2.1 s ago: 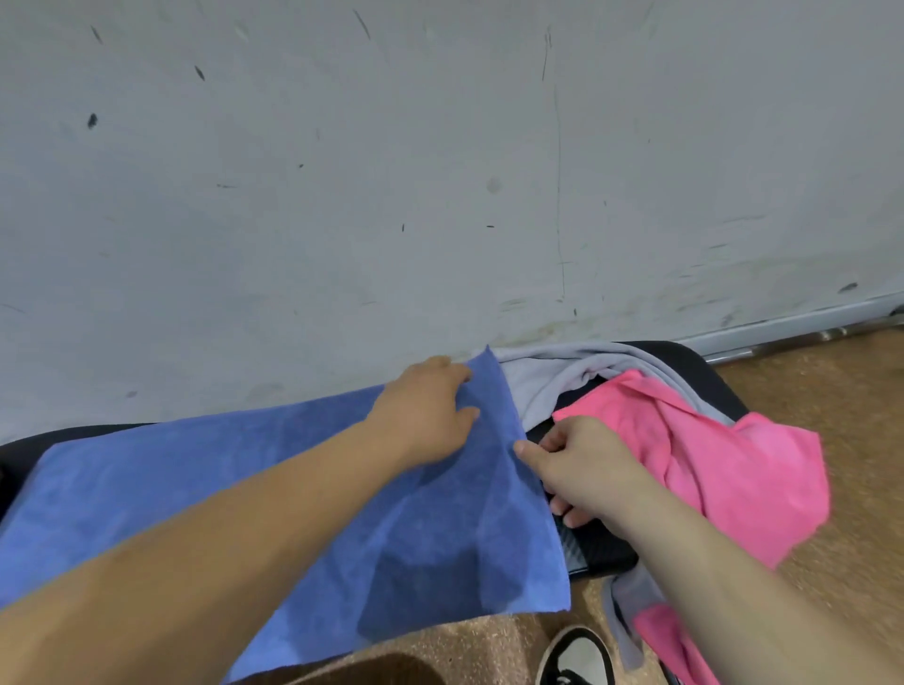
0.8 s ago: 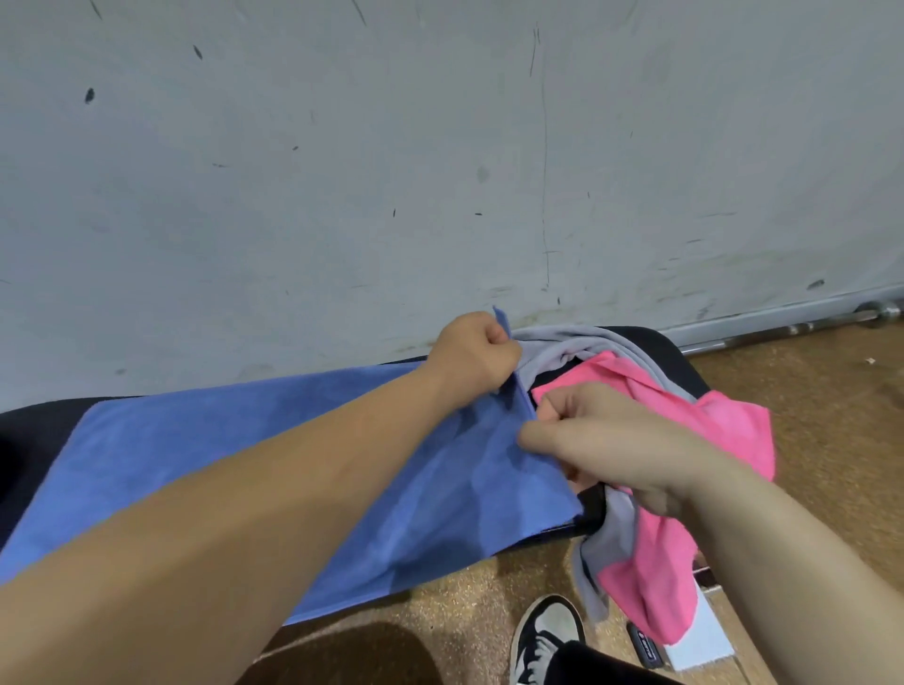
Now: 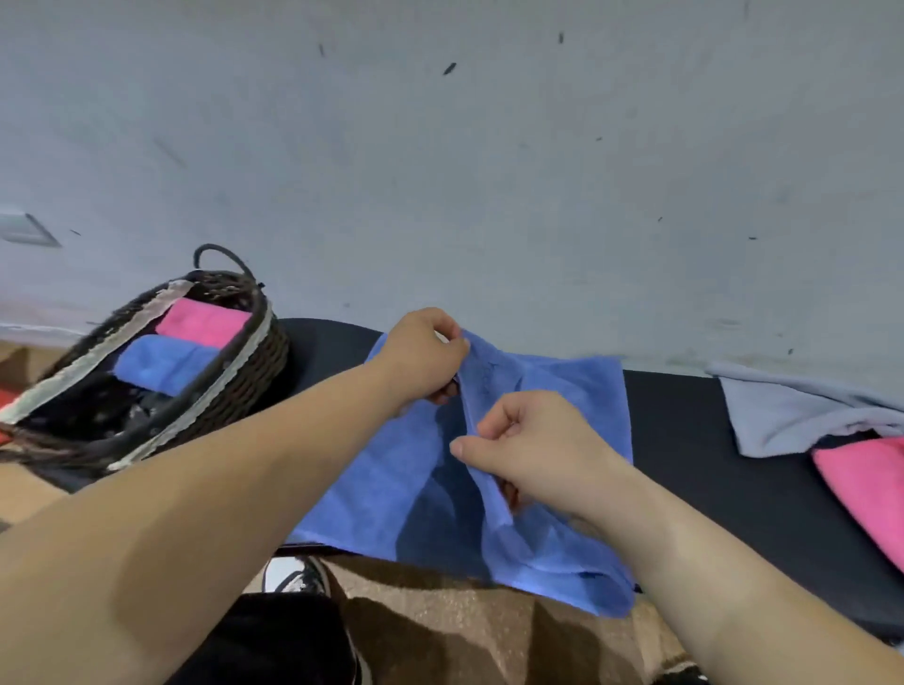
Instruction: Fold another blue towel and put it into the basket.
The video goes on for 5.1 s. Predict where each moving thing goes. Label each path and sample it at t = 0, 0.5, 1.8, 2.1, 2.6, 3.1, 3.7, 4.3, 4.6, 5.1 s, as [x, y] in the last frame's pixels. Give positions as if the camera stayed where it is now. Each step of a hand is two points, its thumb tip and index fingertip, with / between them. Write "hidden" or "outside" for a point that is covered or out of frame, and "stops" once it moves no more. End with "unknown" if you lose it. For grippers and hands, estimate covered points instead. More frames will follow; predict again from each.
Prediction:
blue towel: [480, 473] [441, 453] [487, 465] [490, 459] [488, 465] [486, 462] [505, 460] [522, 456] [519, 445] [534, 464]
left hand: [459, 343]/[458, 346] [362, 349]/[369, 350] [371, 463]/[356, 470] [357, 484]/[338, 475] [423, 356]/[419, 364] [415, 333]/[405, 330] [504, 462]/[479, 407] [520, 520]/[503, 441] [507, 498]/[501, 424] [460, 587]/[440, 537]
right hand: [461, 444]/[487, 451] [336, 426]/[354, 433] [469, 481]/[485, 408] [443, 501]/[460, 421] [494, 421]/[516, 376] [500, 423]/[523, 374] [543, 423]/[570, 379] [553, 471]/[569, 446] [542, 504]/[554, 433] [540, 528]/[569, 457]

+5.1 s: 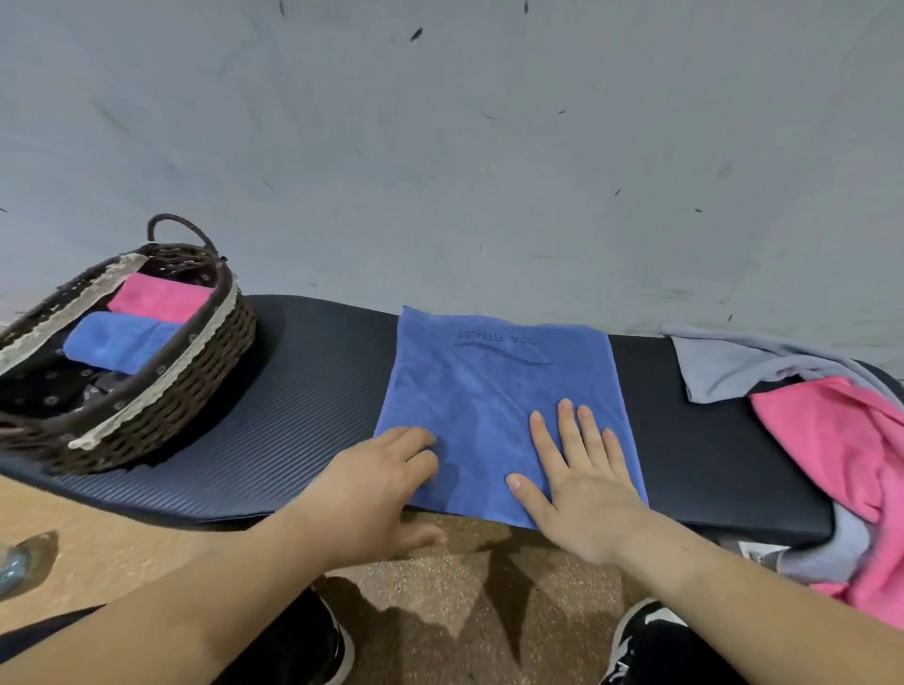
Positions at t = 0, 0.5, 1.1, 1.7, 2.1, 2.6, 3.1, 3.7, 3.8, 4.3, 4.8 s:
blue towel: [506, 417] [496, 396] [513, 445] [517, 417] [515, 423] [504, 423] [497, 406] [572, 423] stops
left hand: [442, 532]/[420, 489] [394, 440]/[390, 437] [387, 448]/[396, 449] [414, 348]/[423, 350] [423, 372]/[422, 347] [419, 398]/[405, 388] [422, 337]/[406, 349] [594, 374]/[584, 381] [610, 388]/[600, 391] [572, 420]/[574, 379] [536, 394]/[546, 375]
right hand: [513, 474]/[537, 410] [568, 493]/[555, 467] [630, 465]/[643, 481] [626, 370]/[628, 381] [609, 378]/[615, 368] [532, 440]/[534, 379] [547, 415]/[549, 368] [613, 374]/[618, 399] [618, 369]/[620, 407] [612, 376]/[622, 386] [596, 397]/[607, 341]

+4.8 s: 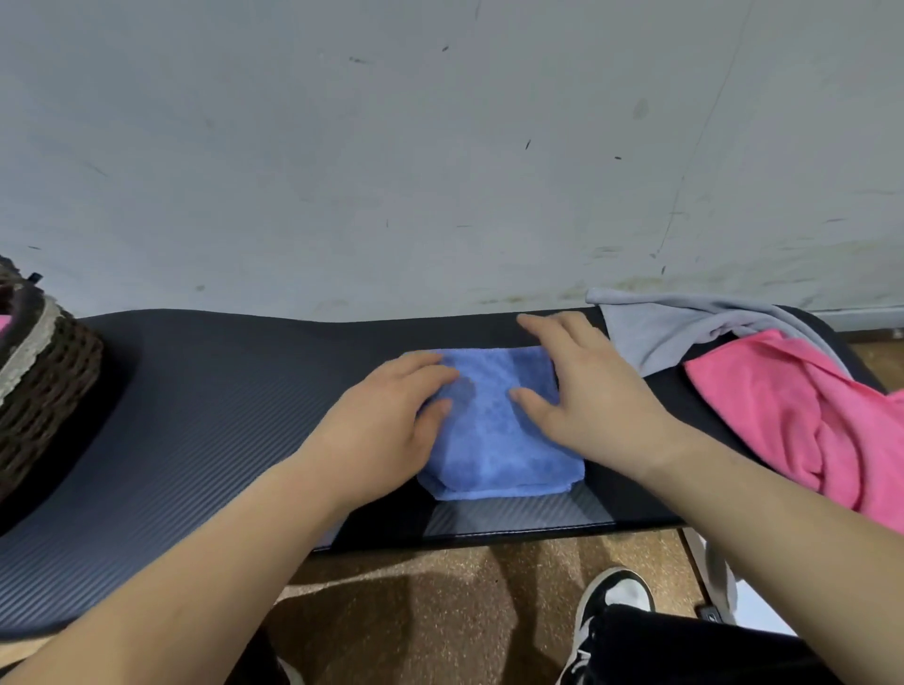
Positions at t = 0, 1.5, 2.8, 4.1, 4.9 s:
blue towel: [494, 424] [474, 421] [475, 401] [115, 447] outside
left hand: [443, 403]/[455, 375] [457, 404]/[415, 372] [482, 448]/[486, 400] [229, 453]/[184, 359] outside
right hand: [515, 394]/[522, 324] [504, 454]/[500, 369] [490, 437]/[489, 366] [355, 399]/[343, 336] outside

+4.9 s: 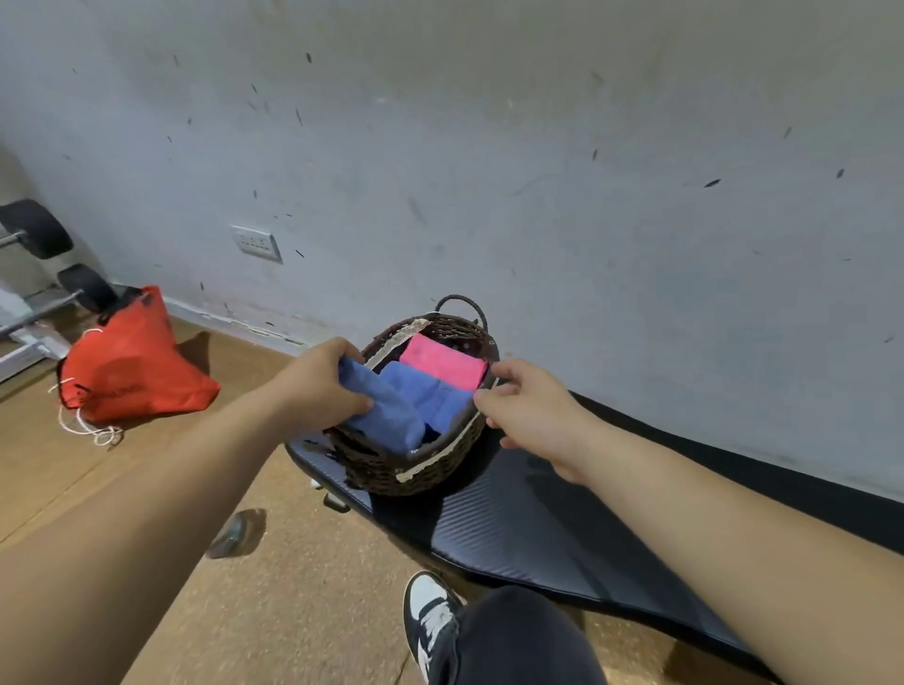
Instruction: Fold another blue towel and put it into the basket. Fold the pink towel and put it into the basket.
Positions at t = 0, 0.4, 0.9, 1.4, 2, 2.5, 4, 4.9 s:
blue towel: [381, 410] [403, 423] [407, 429] [388, 417] [405, 429] stops
pink towel: outside outside outside outside outside outside outside [731, 588]
left hand: [366, 402]/[360, 368] [382, 430]/[386, 395] [377, 408]/[399, 389] [419, 422]/[438, 416] [857, 545]/[862, 524] outside [866, 569]/[846, 562] [625, 426]/[605, 448]
right hand: [485, 398]/[478, 380] [482, 406]/[478, 390] [487, 411]/[488, 394] [510, 416]/[506, 405] outside outside outside [892, 507]/outside

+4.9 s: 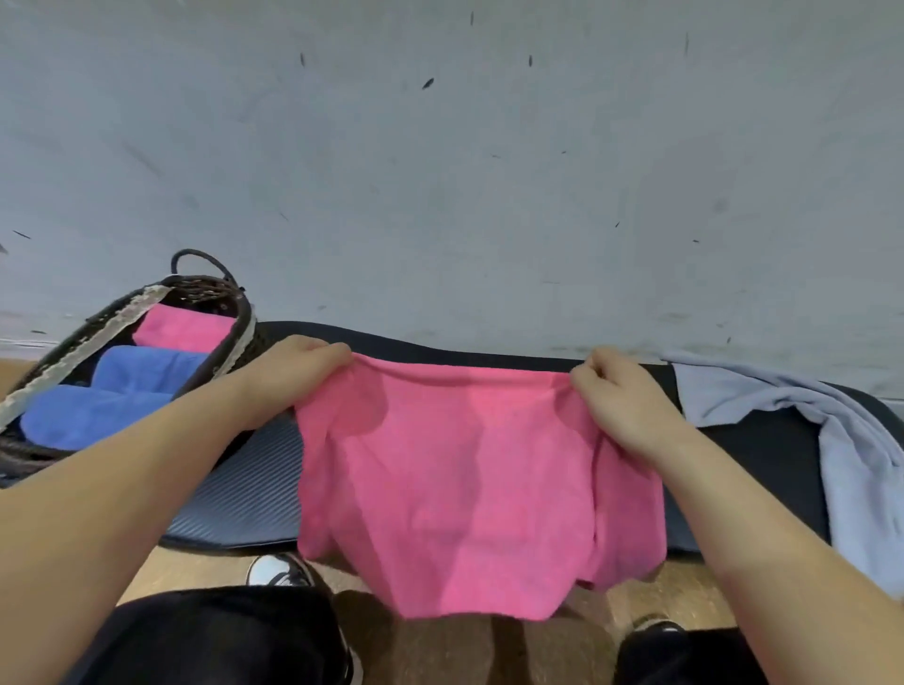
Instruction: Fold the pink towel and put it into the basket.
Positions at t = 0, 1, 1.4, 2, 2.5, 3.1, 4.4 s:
pink towel: [473, 480] [432, 451] [424, 452] [490, 453] [524, 465] [546, 465] [552, 450]
left hand: [353, 354]/[337, 381] [395, 463]/[375, 404] [366, 457]/[352, 405] [578, 419]/[610, 394] [542, 458]/[537, 451] [583, 414]/[594, 416] [654, 379]/[669, 370]
right hand: [576, 370]/[591, 389] [451, 480]/[479, 407] [455, 460]/[463, 396] [623, 486]/[642, 487] [628, 467]/[653, 475] [652, 468]/[656, 446] [708, 456]/[715, 461]

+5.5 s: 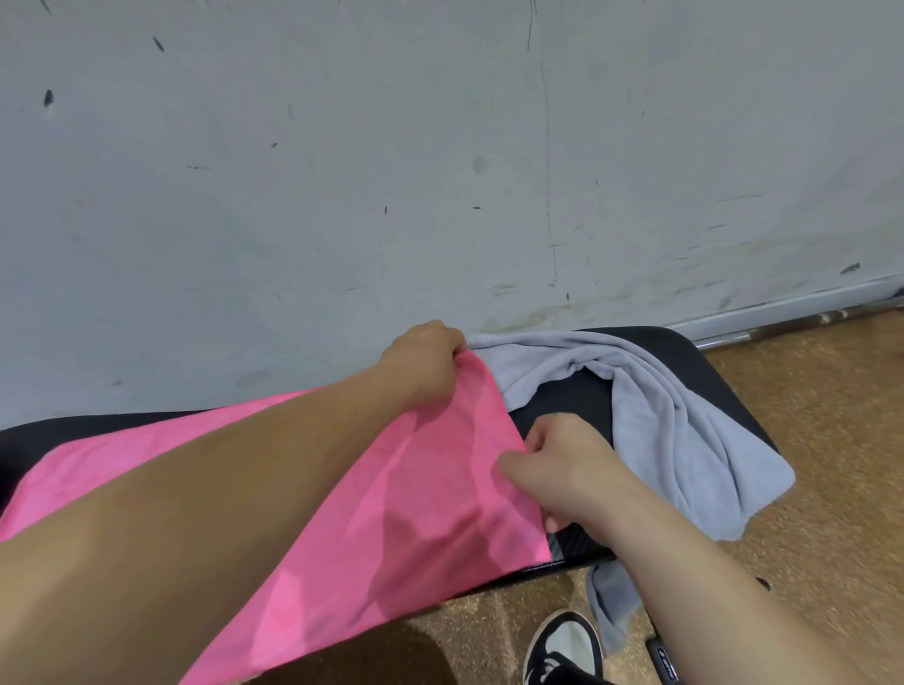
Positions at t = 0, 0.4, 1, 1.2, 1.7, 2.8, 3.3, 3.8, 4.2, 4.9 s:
pink towel: [325, 516] [357, 522] [129, 577] [120, 560] [99, 571] [193, 540] [187, 544] [162, 553] [145, 559] [201, 536]
left hand: [449, 358]/[459, 359] [450, 323]/[462, 315] [144, 397]/[176, 384] [81, 414]/[127, 397] outside/[46, 449] [124, 587]/[95, 595] [77, 600]/[73, 595] [74, 631]/[39, 613] [180, 603]/[178, 541] [247, 563]/[235, 482]
right hand: [515, 465]/[529, 465] [521, 397]/[538, 415] [135, 497]/[158, 508] [47, 537]/[72, 549] [17, 557]/[30, 573] [224, 557]/[255, 474] [223, 571]/[254, 479] outside/[191, 612] [184, 572]/[216, 558] [281, 514]/[299, 456]

